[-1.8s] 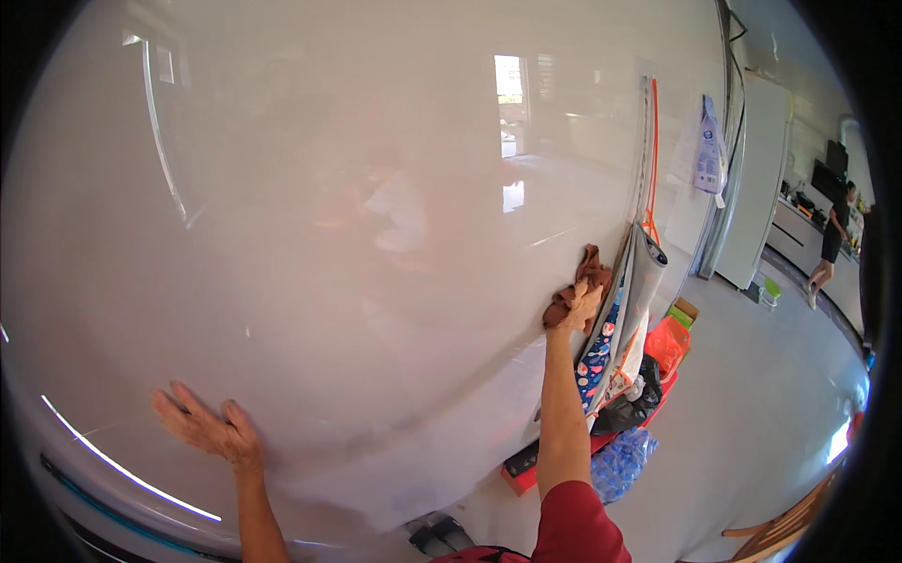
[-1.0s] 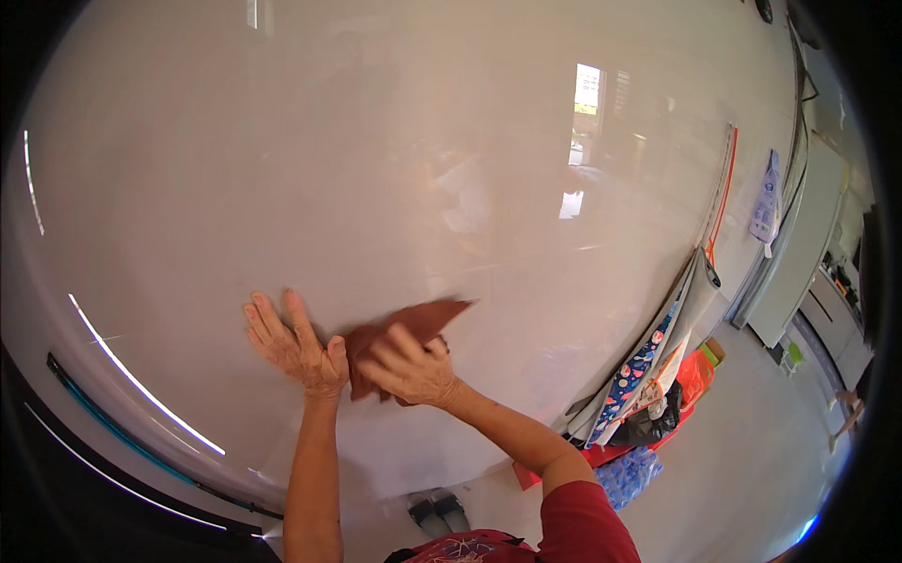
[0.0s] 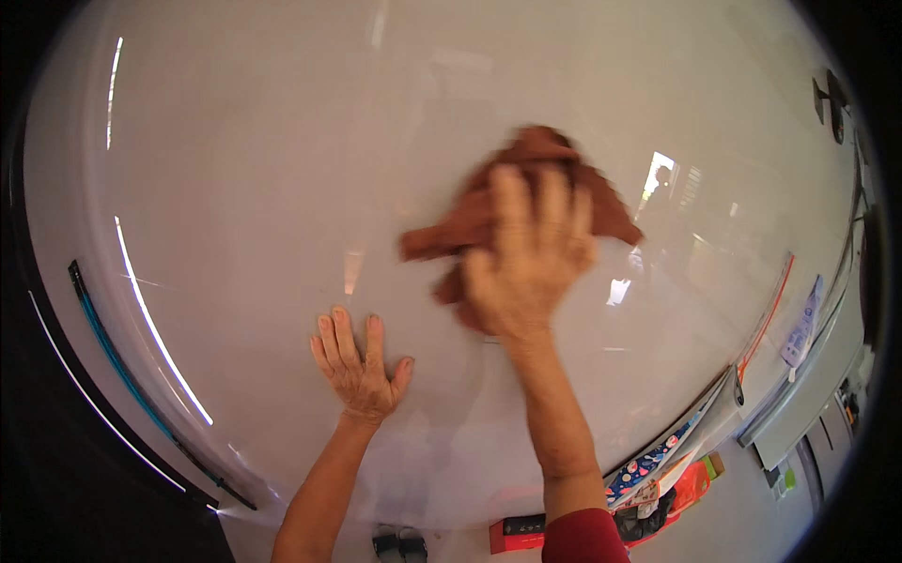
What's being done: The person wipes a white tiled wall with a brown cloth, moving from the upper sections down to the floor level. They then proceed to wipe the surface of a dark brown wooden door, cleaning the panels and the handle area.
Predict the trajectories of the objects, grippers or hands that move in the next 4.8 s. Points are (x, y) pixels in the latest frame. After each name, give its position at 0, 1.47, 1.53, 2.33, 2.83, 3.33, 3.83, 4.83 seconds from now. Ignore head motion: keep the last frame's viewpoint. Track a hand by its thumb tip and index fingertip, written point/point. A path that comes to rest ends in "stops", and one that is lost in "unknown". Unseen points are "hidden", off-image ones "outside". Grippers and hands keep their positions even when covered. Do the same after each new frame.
brown cloth: (519, 214) (671, 411) (658, 400) (354, 306) (338, 397) (481, 479) (487, 497) (471, 504)
left hand: (409, 356)/(368, 318) (365, 355)/(332, 320) (379, 352)/(347, 317) (358, 408)/(288, 353) (337, 430)/(306, 407) (373, 483)/(364, 470) (431, 484)/(436, 473) (473, 467)/(461, 460)
right hand: (497, 240)/(508, 180) (667, 389)/(688, 378) (659, 390)/(683, 379) (341, 337)/(309, 316) (354, 418)/(323, 408) (489, 483)/(476, 482) (525, 463)/(493, 475) (483, 491)/(489, 446)

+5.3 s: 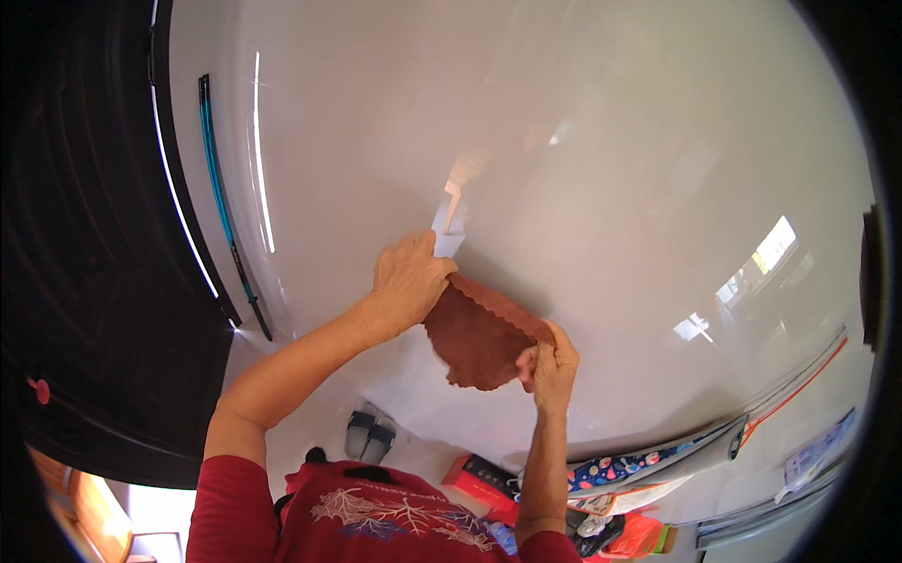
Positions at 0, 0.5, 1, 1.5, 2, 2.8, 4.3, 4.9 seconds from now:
brown cloth: (482, 332) (503, 282) (514, 283) (496, 236) (409, 154) (339, 89) (411, 157) (282, 84)
left hand: (440, 276)/(451, 268) (435, 227)/(436, 244) (474, 279)/(461, 256) (494, 239)/(455, 195) (401, 166)/(363, 133) (325, 93)/(299, 95) (410, 172)/(373, 135) (283, 102)/(264, 88)
right hand: (541, 340)/(537, 324) (525, 294)/(528, 279) (531, 287)/(530, 276) (510, 246)/(521, 229) (426, 158)/(437, 134) (339, 68)/(342, 33) (413, 154)/(426, 150) (270, 82)/(272, 72)

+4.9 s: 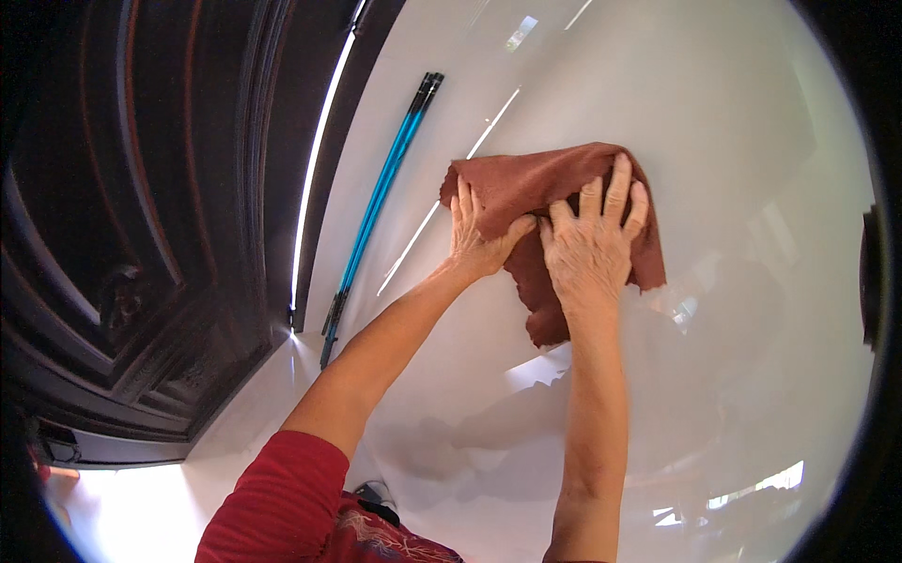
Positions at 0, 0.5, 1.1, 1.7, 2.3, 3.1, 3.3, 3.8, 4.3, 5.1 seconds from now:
brown cloth: (552, 218) (485, 371) (528, 450) (514, 212) (402, 267) (511, 193) (557, 290) (523, 386) (417, 244) (425, 375)
left hand: (530, 231)/(513, 184) (475, 376)/(471, 358) (539, 474)/(544, 452) (542, 220)/(528, 201) (407, 265)/(397, 269) (561, 184)/(545, 177) (595, 303)/(581, 283) (545, 364)/(533, 348) (421, 222)/(412, 231) (444, 360)/(434, 361)
right hand: (552, 218)/(563, 206) (491, 385)/(488, 368) (539, 483)/(546, 477) (624, 405)/(643, 382) (610, 396)/(630, 382) (590, 425)/(604, 404) (589, 443)/(601, 422) (599, 461)/(615, 438) (595, 456)/(613, 437) (590, 461)/(603, 441)

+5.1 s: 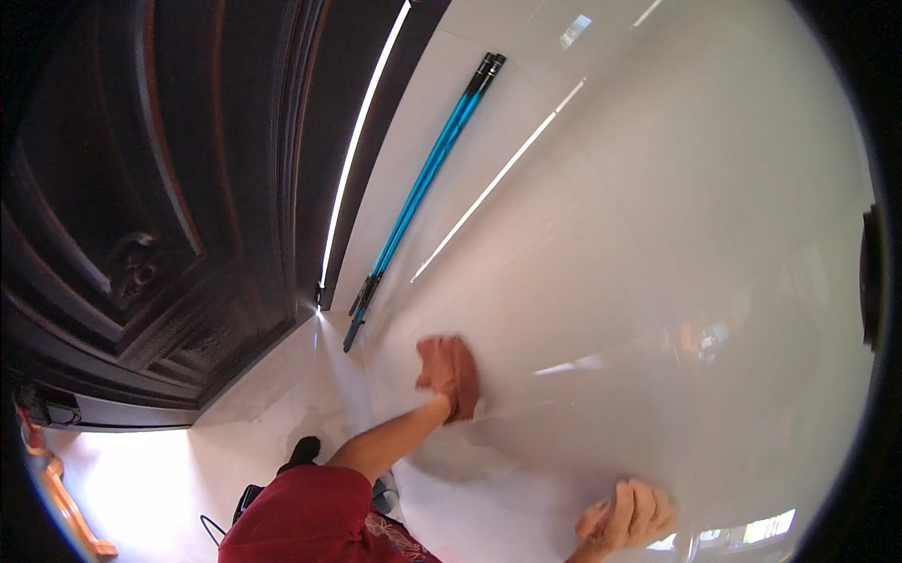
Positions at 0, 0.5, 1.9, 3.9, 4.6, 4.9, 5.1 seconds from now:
brown cloth: (450, 374) (572, 458) (536, 531) hidden hidden hidden hidden
dark brown wooden door: (176, 197) (176, 197) (176, 197) (138, 48) (148, 51) (135, 59) (133, 57)
left hand: (471, 362)/(461, 361) (593, 504)/(601, 483) (220, 546)/(207, 545) unknown
right hand: (608, 502)/(626, 484) outside/(594, 557) (533, 516)/(544, 509) unknown

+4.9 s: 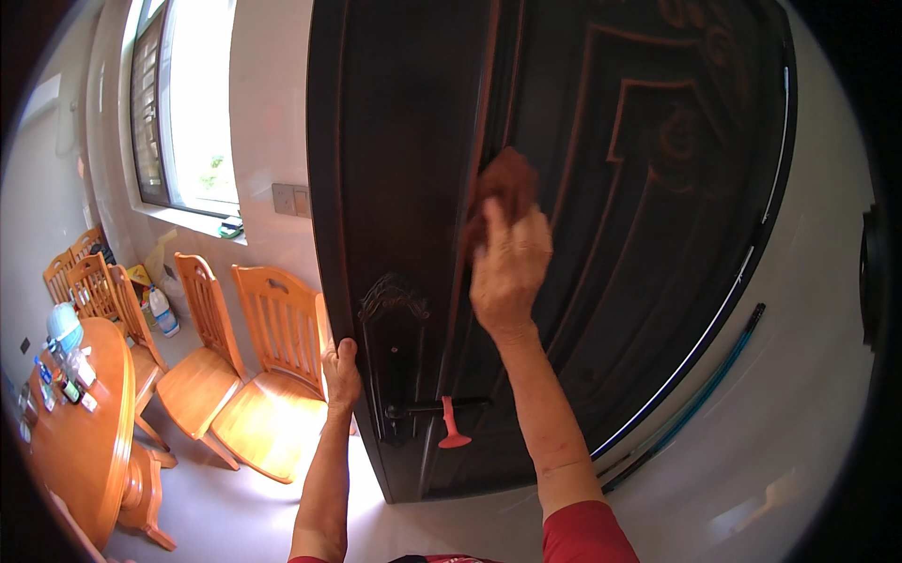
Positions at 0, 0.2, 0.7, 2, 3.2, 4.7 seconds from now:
brown cloth: (503, 197) (601, 233) (623, 252) (641, 229) (630, 313) (539, 402)
dark brown wooden door: (528, 239) (526, 237) (527, 262) (533, 226) (513, 254) (521, 285)
left hand: (347, 336)/(352, 345) (347, 336)/(353, 346) (339, 335)/(345, 345) (285, 341)/(295, 328) (281, 334)/(291, 321) (295, 324)/(305, 308)
right hand: (484, 240)/(492, 205) (583, 256)/(594, 232) (572, 239)/(596, 209) (615, 236)/(635, 208) (606, 308)/(629, 297) (520, 389)/(544, 389)

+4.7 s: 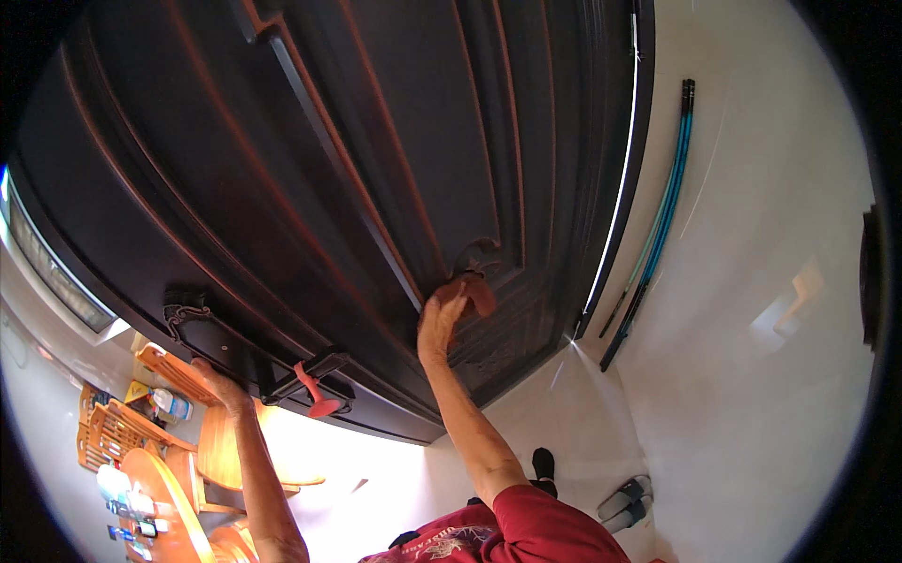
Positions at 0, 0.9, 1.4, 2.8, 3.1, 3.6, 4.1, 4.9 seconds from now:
brown cloth: (467, 296) (413, 346) (358, 245) (377, 344) (418, 353) (238, 339) (213, 357) (175, 348)
dark brown wooden door: (366, 190) (366, 202) (355, 216) (357, 234) (337, 229) (321, 204) (311, 186) (290, 191)
left hand: (192, 359)/(204, 335) (196, 351)/(215, 331) (198, 358)/(209, 334) (208, 356)/(222, 338) (206, 360)/(229, 360) (236, 356)/(244, 354) (221, 362)/(246, 349) (214, 377)/(242, 336)
right hand: (436, 293)/(467, 279) (389, 356)/(406, 333) (337, 291)/(325, 263) (382, 372)/(367, 370) (421, 365)/(408, 362) (267, 359)/(249, 360) (240, 372)/(218, 369) (197, 374)/(172, 359)

